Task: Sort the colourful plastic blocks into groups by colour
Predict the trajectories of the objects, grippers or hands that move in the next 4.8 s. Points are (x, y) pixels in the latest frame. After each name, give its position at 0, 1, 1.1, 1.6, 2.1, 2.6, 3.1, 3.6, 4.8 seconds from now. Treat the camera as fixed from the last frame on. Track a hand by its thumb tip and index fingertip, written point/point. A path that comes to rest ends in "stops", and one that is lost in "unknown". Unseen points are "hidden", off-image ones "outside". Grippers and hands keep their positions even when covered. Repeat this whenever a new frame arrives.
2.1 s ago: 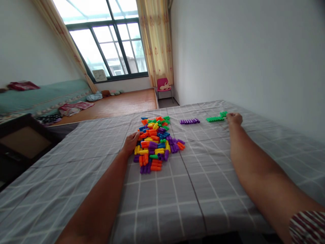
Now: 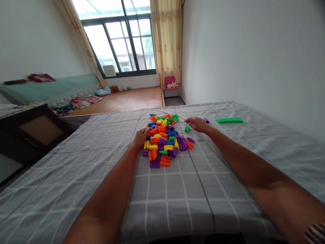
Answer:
green plastic block: (187, 129) (225, 125) stops
green plastic block: hidden hidden hidden hidden hidden (209, 117) (230, 124) stops
left hand: (151, 128)/(153, 130) (147, 124)/(148, 127) (147, 126)/(148, 128) (137, 126)/(141, 128) (138, 126)/(144, 129) (139, 127)/(144, 129) stops
right hand: (189, 125)/(185, 125) (222, 126)/(227, 125) (221, 126)/(226, 125) (224, 125)/(227, 125) (179, 138)/(178, 133) (209, 119)/(207, 118) (232, 124)/(232, 124) (233, 126)/(232, 123) (179, 128)/(177, 127)

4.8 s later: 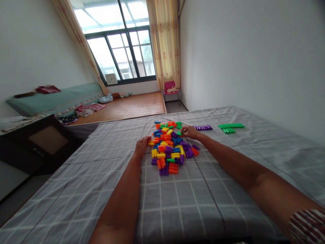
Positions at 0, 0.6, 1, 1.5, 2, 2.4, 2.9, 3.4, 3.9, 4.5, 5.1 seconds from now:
green plastic block: (179, 133) (190, 139) stops
purple plastic block: hidden hidden hidden hidden hidden hidden (187, 146) (186, 143) (209, 131) (216, 124) (212, 126)
right hand: (184, 134)/(181, 134) (193, 135)/(189, 135) (190, 143)/(185, 136) (192, 135)/(192, 132) (209, 129)/(208, 127) (209, 128)/(206, 125) (202, 133)/(196, 130) (183, 141)/(180, 140) (208, 127)/(210, 129) (213, 126)/(216, 124) (215, 128)/(215, 124)

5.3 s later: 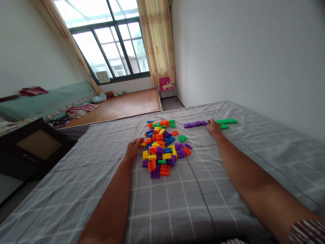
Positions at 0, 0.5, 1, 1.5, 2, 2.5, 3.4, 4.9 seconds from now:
purple plastic block: (179, 146) (179, 146) (181, 135) (190, 131) (190, 130) stops
right hand: (208, 125)/(207, 121) (185, 132)/(184, 131) (181, 134)/(180, 134) (191, 133)/(191, 129) (185, 130)/(184, 127) (170, 138)/(166, 136) (197, 129)/(197, 125) (168, 148)/(168, 144)

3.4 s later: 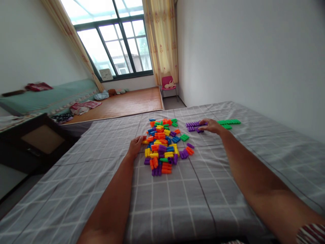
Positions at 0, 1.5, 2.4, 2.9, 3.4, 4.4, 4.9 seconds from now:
purple plastic block: hidden (170, 143) (204, 127) (199, 126) stops
right hand: (199, 128)/(199, 125) (170, 147)/(170, 142) (206, 130)/(204, 127) (200, 128)/(195, 123) (200, 128)/(197, 125) (174, 140)/(172, 137) unknown

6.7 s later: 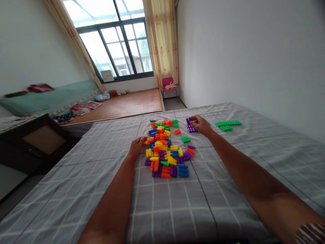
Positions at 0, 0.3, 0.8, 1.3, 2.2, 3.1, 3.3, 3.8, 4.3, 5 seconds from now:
purple plastic block: (190, 121) (207, 126) (202, 127) (205, 129) stops
orange plastic block: hidden hidden hidden hidden hidden hidden hidden (166, 135) (188, 129) (196, 137)
left hand: (145, 137)/(148, 138) (145, 137)/(148, 138) (146, 137)/(148, 138) (145, 137)/(148, 138) (144, 137)/(146, 137) (142, 141)/(145, 140) (144, 142)/(147, 142) stops
right hand: (190, 124)/(190, 121) (207, 126)/(210, 126) (196, 124)/(196, 126) (175, 149)/(170, 143) (191, 132)/(190, 133) (199, 138)/(197, 139) (198, 139)/(197, 140) (168, 134)/(171, 133) (186, 134)/(185, 127) (198, 140)/(197, 136)

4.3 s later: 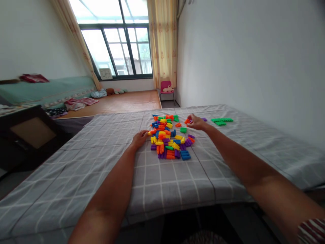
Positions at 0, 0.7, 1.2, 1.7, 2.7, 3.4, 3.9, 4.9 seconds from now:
orange plastic block: (187, 121) (194, 129) stops
orange plastic block: hidden hidden hidden (162, 125) (202, 128) (202, 128) (202, 128) hidden
orange plastic block: (191, 140) (191, 140) (191, 140) (191, 140) (191, 140) (191, 139) (194, 124) (197, 133)
right hand: (186, 126)/(185, 120) (196, 131)/(195, 128) (189, 128)/(187, 127) (160, 129)/(159, 126) (202, 126)/(204, 128) (192, 142)/(186, 139) (194, 124)/(194, 123) (196, 138)/(200, 137)

